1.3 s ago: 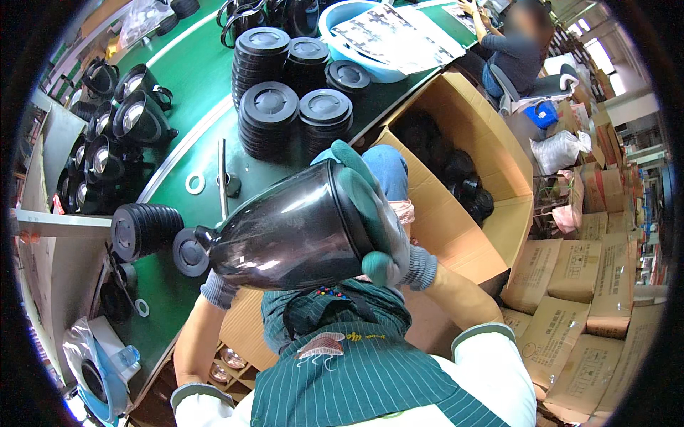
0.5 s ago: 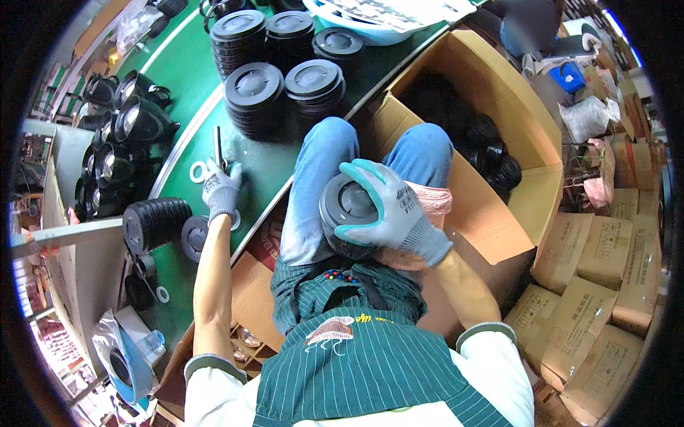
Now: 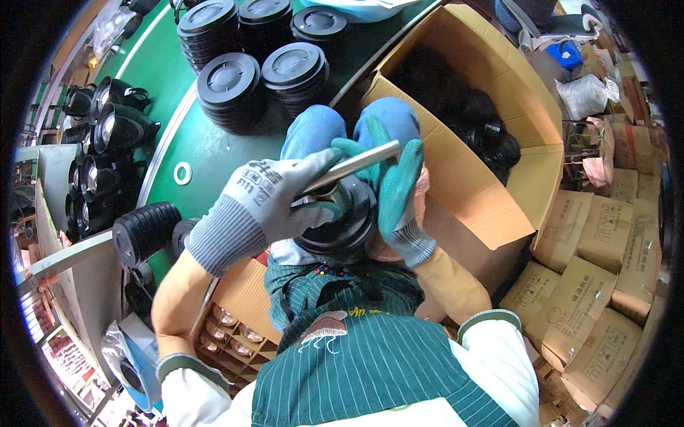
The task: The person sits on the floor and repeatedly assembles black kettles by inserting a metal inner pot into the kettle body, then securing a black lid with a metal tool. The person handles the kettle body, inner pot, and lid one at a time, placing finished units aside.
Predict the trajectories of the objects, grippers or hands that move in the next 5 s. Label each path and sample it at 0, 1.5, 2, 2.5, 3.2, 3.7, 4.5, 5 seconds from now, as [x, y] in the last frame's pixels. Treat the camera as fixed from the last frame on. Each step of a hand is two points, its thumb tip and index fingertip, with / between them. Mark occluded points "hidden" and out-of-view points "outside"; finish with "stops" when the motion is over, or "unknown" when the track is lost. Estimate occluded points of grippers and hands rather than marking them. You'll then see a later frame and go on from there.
black kettle: [337, 230] [336, 247] [336, 247] [336, 247] [336, 247] [336, 247] [314, 135] [151, 28]
metal T-handle wrench: [344, 173] [333, 214] [322, 195] [332, 231] [322, 154] [336, 196] [193, 162] [193, 162]
round black lid: [337, 217] [335, 230] [329, 220] [328, 247] [328, 247] [328, 247] [361, 75] hidden
left hand: [321, 215]/[324, 150] [293, 167]/[307, 151] [410, 145]/[421, 136] [331, 200]/[313, 187] [351, 204]/[304, 169] [321, 231]/[333, 169] [234, 230]/[187, 195] [155, 35]/[137, 29]
right hand: [407, 143]/[360, 126] [394, 214]/[386, 217] [308, 328]/[322, 299] [430, 230]/[357, 226] [326, 113]/[316, 135] [380, 183]/[369, 162] [391, 90]/[364, 81] [298, 79]/[264, 90]

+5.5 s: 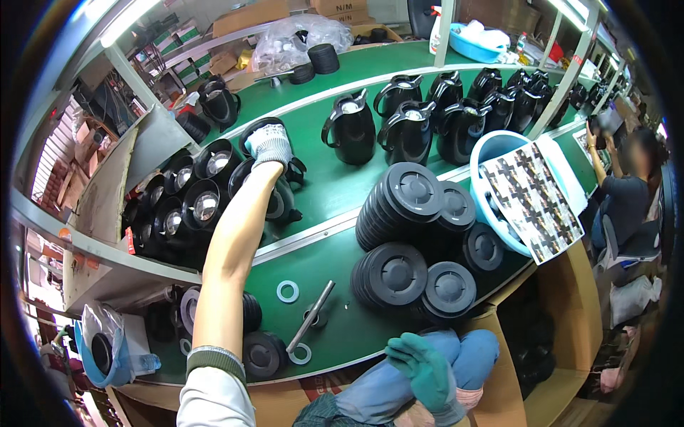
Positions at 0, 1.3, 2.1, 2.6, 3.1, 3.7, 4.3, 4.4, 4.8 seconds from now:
black kettle: [267, 147] [337, 391] [328, 353] [343, 384] [377, 373] [381, 396] [365, 393] [368, 399] [358, 405]
round black lid: [398, 273] [398, 273] [383, 352] [408, 422] [453, 401] [445, 399] [444, 409] outside outside
left hand: [277, 139]/[273, 135] [333, 392]/[341, 368] [340, 365]/[344, 343] [337, 374]/[348, 355] [346, 369]/[358, 353] [327, 383]/[339, 376] [312, 375]/[324, 351] [308, 371]/[316, 350] [317, 377]/[320, 353]
right hand: [433, 354]/[405, 338] outside [369, 389]/[401, 306] outside/[420, 398] [421, 425]/[474, 356] [436, 411]/[451, 367] [439, 422]/[466, 383] outside/[466, 393] outside/[451, 404]

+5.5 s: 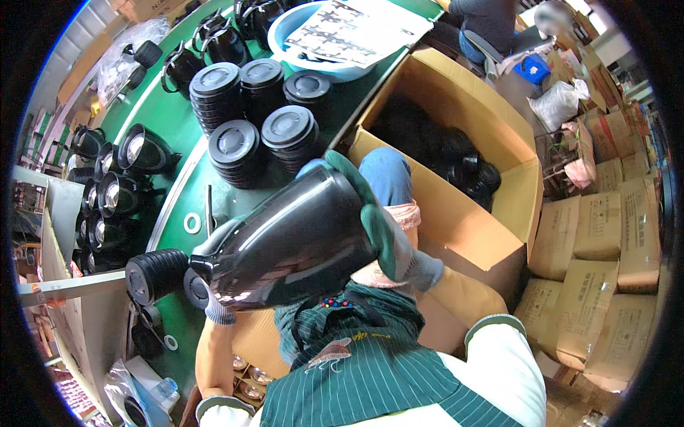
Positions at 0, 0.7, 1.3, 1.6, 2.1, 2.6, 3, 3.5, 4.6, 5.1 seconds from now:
black kettle: [286, 240] [270, 233] [154, 116] [169, 81] [188, 76] stops
black kettle: [144, 151] [144, 151] [144, 151] [144, 151] [151, 150] [174, 176] [240, 233] [227, 255] [245, 255] [249, 247]
round black lid: [355, 205] [336, 187] hidden hidden hidden hidden hidden hidden hidden hidden
round black lid: [233, 143] [233, 143] [233, 143] [233, 143] [233, 143] [233, 143] [233, 143] [233, 143] [256, 219] [279, 207]
left hand: [242, 243]/[234, 219] [227, 239]/[215, 201] [126, 152]/[124, 123] [157, 75]/[156, 72] [148, 113]/[141, 109] [147, 212]/[144, 193] [201, 289]/[179, 254] [227, 273]/[225, 253] [249, 263]/[253, 245] [250, 258]/[255, 242]
right hand: [364, 219]/[333, 164] [336, 211]/[330, 176] [266, 152]/[241, 155] [295, 174]/[274, 189] [295, 183]/[282, 191] [228, 199]/[195, 149] [267, 248]/[258, 209] [242, 259]/[238, 241] [287, 277]/[232, 206] [304, 270]/[258, 193]

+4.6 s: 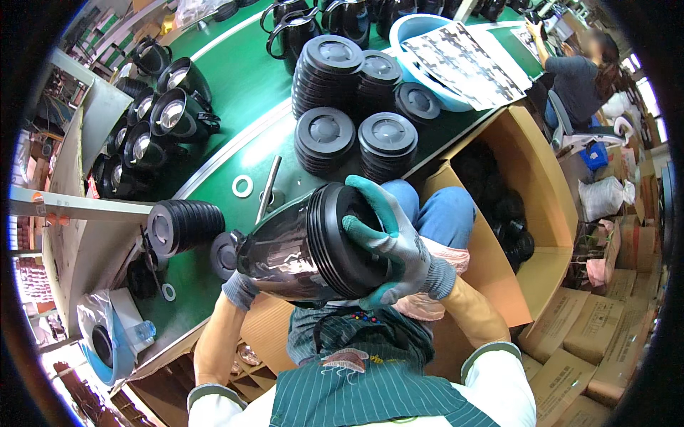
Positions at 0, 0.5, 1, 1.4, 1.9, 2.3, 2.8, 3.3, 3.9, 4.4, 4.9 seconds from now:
black kettle: [294, 248] [307, 243] [312, 232] [303, 252] [312, 236] [302, 222] [323, 246] [326, 262] [317, 277] [264, 194] [251, 54]
round black lid: [353, 240] [386, 239] [384, 213] [387, 259] [397, 236] [391, 209] [420, 238] [426, 269] [420, 315] [357, 177] hidden
left hand: [297, 258]/[305, 240] [302, 256]/[311, 240] [260, 234]/[258, 208] [246, 237]/[250, 222] [270, 232]/[271, 213] [260, 218]/[262, 197] [262, 241]/[260, 215] [248, 238]/[254, 206] [211, 270]/[247, 228] [214, 208]/[174, 145] [260, 36]/[235, 17]
right hand: [362, 308]/[337, 221] [381, 307]/[376, 222] [391, 244]/[377, 204] [380, 299]/[389, 197] [392, 285]/[395, 181] [383, 268]/[391, 175] [419, 251]/[407, 194] [418, 286]/[421, 207] [376, 335]/[412, 271] [370, 250]/[360, 195] [375, 213]/[380, 173]

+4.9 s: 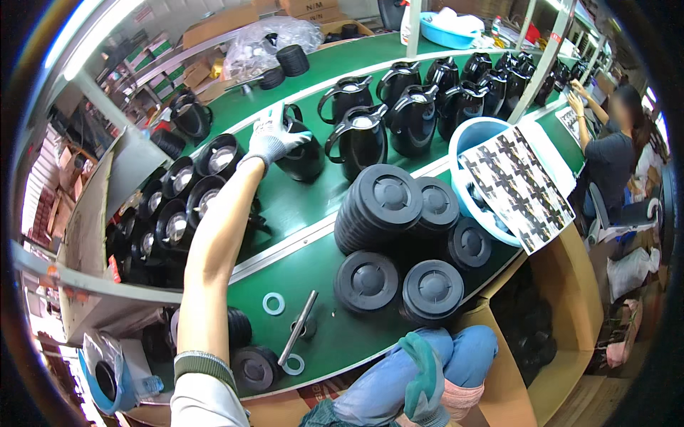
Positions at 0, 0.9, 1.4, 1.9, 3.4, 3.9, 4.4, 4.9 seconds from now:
black kettle: [296, 149] [311, 136] stops
black kettle: [221, 157] [185, 153] [313, 407] [302, 373] [341, 414] [354, 416] [358, 410] [354, 406]
round black lid: [368, 280] [368, 280] [368, 280] [368, 280] [405, 386] [416, 383] [425, 383] [426, 380]
left hand: [307, 132]/[281, 100] [160, 198]/[155, 174] [266, 416]/[258, 410] [276, 380]/[273, 358] [291, 394]/[277, 375] [298, 421]/[312, 420] [310, 400]/[308, 386] [300, 395]/[303, 385]
right hand: [405, 391]/[419, 339] [347, 387]/[353, 348] outside/[358, 407] [355, 339]/[379, 301] [402, 414]/[397, 365] [408, 383]/[406, 345] [417, 397]/[424, 345] [414, 384]/[406, 351]

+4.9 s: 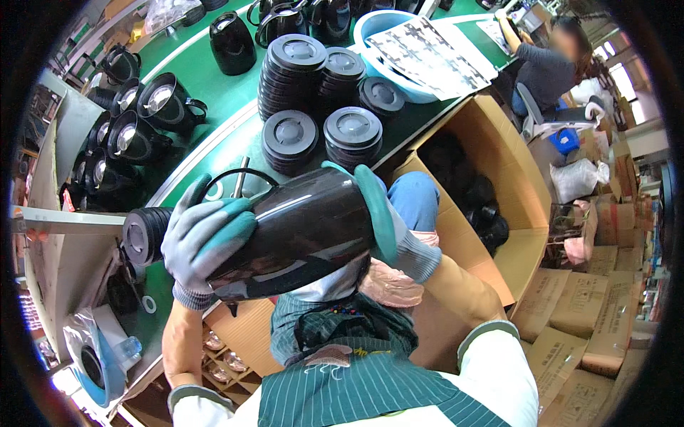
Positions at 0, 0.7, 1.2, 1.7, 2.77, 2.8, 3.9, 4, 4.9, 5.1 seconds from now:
black kettle: [294, 233] [268, 236] [308, 239] [290, 257] [195, 67] [202, 67] [233, 61] stops
black kettle: [169, 104] [169, 104] [169, 104] [169, 104] hidden hidden [168, 123] [176, 151] [251, 272] [249, 266]
round black lid: [363, 205] [345, 224] [386, 224] [407, 267] hidden hidden hidden hidden hidden hidden
left hand: [238, 232]/[236, 207] [237, 235]/[238, 216] [266, 228]/[266, 198] [242, 234]/[243, 215] [154, 69]/[164, 51] [168, 61]/[178, 47] [164, 159]/[160, 136] [171, 199]/[169, 173] [257, 288]/[254, 265] [257, 286]/[253, 264]
right hand: [350, 203]/[335, 179] [352, 295]/[354, 187] [392, 235]/[372, 192] [397, 321]/[421, 216] [351, 230]/[332, 216] [353, 233]/[334, 219] [289, 235]/[280, 182] [248, 231]/[221, 162] [290, 251]/[276, 208] [272, 158]/[296, 100]

